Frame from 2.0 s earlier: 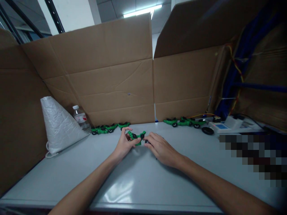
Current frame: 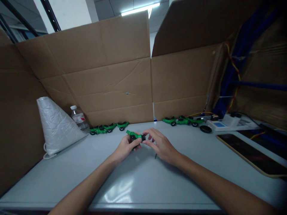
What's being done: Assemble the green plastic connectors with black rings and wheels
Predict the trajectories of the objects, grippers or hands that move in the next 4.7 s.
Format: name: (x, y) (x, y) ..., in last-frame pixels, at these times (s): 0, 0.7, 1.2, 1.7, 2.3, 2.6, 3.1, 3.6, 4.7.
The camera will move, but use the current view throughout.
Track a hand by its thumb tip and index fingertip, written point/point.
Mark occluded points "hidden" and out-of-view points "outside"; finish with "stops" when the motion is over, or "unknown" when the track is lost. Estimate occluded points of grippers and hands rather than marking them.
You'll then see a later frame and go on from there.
left hand: (142, 139)/(142, 138) (143, 142)/(142, 144) (143, 140)/(140, 138) (143, 141)/(140, 137) (144, 144)/(140, 138) (145, 146)/(142, 139) (143, 140)/(140, 136) stops
right hand: (145, 141)/(143, 137) (145, 144)/(143, 139) (146, 142)/(144, 138) (145, 142)/(142, 138) (144, 139)/(147, 146) (145, 137)/(149, 148) (145, 139)/(144, 137) (145, 142)/(141, 136) (145, 142)/(143, 140)

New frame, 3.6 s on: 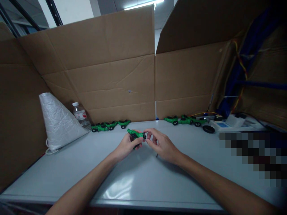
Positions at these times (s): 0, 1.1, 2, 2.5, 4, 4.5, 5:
green plastic Y-shaped connector: (136, 135) (136, 136) (136, 136) (137, 136) (137, 137) (130, 132) (131, 132)
black wheel-shaped cap: (145, 136) (145, 136) (145, 137) (145, 137) (145, 137) (136, 129) (137, 130)
left hand: (144, 138)/(142, 135) (144, 137)/(143, 136) (145, 139)/(142, 137) (144, 138)/(142, 136) (145, 140)/(141, 135) (136, 129)/(134, 128) (137, 130)/(134, 130)
right hand: (147, 140)/(143, 134) (147, 140)/(145, 138) (146, 140)/(146, 140) (145, 141)/(143, 137) (146, 139)/(144, 141) (146, 145)/(143, 139) (149, 140)/(146, 137)

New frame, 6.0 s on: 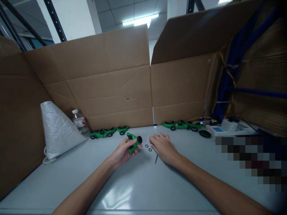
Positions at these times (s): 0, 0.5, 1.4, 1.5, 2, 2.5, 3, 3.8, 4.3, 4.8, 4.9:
green plastic Y-shaped connector: (134, 143) (135, 142) (138, 142) (137, 143) (139, 142) (140, 141) (140, 143) (140, 143) (138, 142) (140, 144) (140, 144)
black wheel-shaped cap: (139, 140) (140, 142) (141, 144) (141, 145) (142, 145) (143, 145) (142, 145) (142, 145) (141, 144) (143, 150) (144, 150)
left hand: (138, 140)/(138, 141) (137, 140)/(141, 139) (138, 140)/(142, 141) (139, 141)/(142, 142) (140, 141)/(142, 145) (141, 142)/(142, 148) (140, 141)/(142, 148) (139, 139)/(142, 147) (138, 138)/(140, 147) (142, 144)/(142, 149) (143, 144)/(142, 149)
right hand: (153, 144)/(151, 145) (146, 142)/(145, 144) (142, 144)/(145, 142) (142, 145)/(145, 143) (142, 145)/(143, 142) (141, 146)/(140, 141) (141, 145)/(141, 141) (143, 143)/(143, 141) (144, 145)/(146, 143) (144, 152)/(146, 149) (144, 152)/(147, 150)

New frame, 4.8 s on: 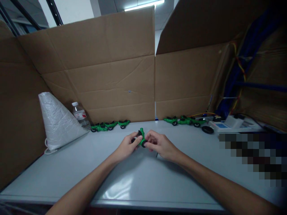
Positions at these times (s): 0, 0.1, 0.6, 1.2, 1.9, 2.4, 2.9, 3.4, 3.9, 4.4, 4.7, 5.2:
black wheel-shaped cap: (144, 144) (145, 144) (144, 142) (144, 141) (144, 138) (148, 138) (147, 140) (148, 140) (147, 141) (146, 142) (148, 142) (147, 140)
left hand: (144, 137)/(143, 142) (144, 138)/(143, 142) (142, 136)/(143, 140) (142, 136)/(143, 142) (141, 134)/(138, 131) (144, 137)/(140, 135) (141, 135)/(142, 134) (140, 133)/(141, 133) (140, 133)/(141, 132) (140, 132)/(141, 132) (141, 133)/(141, 132) (140, 132)/(140, 130)
right hand: (145, 145)/(147, 143) (145, 146)/(148, 144) (143, 142)/(148, 142) (143, 141)/(148, 142) (144, 145)/(147, 140) (146, 143)/(145, 138) (144, 142)/(147, 147) (144, 144)/(146, 143) (143, 140)/(146, 146) (144, 138)/(145, 148) (142, 145)/(145, 144) (149, 131)/(147, 139)

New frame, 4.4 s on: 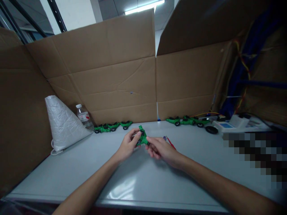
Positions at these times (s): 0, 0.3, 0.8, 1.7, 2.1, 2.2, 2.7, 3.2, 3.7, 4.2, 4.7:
green plastic Y-shaped connector: (143, 137) (144, 137) (142, 135) (140, 144) (134, 142) (135, 144) (136, 140) stops
black wheel-shaped cap: (148, 143) (150, 143) (149, 140) (138, 151) (130, 149) (130, 151) (135, 150) (134, 148) (133, 147) stops
left hand: (142, 133)/(143, 132) (142, 134)/(143, 133) (141, 132)/(141, 130) (137, 129)/(139, 135) (130, 125)/(132, 135) (132, 126)/(134, 135) (146, 142)/(136, 135) (145, 140)/(138, 131) (143, 136)/(137, 130) stops
right hand: (146, 138)/(147, 149) (144, 145)/(148, 144) (150, 131)/(149, 139) (149, 138)/(149, 140) (146, 139)/(149, 140) (146, 140)/(149, 141) (147, 139)/(150, 139) (147, 139)/(148, 140) (148, 140)/(147, 140) (147, 141)/(145, 141) (147, 144)/(145, 142)

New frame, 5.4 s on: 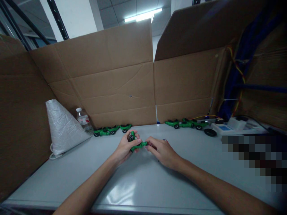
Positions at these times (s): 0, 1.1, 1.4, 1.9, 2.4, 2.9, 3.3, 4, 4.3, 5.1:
green plastic Y-shaped connector: (135, 143) (133, 138) (135, 142) (137, 145) (138, 145) (140, 147) (140, 147) (138, 148) stops
small black rubber ring: (146, 143) (139, 144) (141, 150) (141, 154) (140, 155) (141, 157) (141, 157) (140, 159) stops
small black rubber ring: hidden (149, 144) (150, 145) (148, 141) (147, 141) (147, 141) (147, 141) (146, 142) (144, 142) (142, 140)
left hand: (142, 139)/(137, 133) (136, 132)/(134, 127) (140, 136)/(137, 133) (143, 142)/(142, 137) (144, 144)/(145, 139) (147, 147)/(148, 142) (147, 147)/(147, 141) (146, 144)/(146, 144) (145, 142)/(143, 143) (142, 139)/(141, 141)
right hand: (147, 147)/(148, 150) (152, 144)/(147, 144) (153, 146)/(151, 148) (150, 140)/(148, 142) (147, 142)/(150, 142) (147, 141)/(147, 140) (147, 141)/(146, 140) (146, 142)/(147, 143) (146, 145)/(144, 143) (148, 142)/(145, 136)

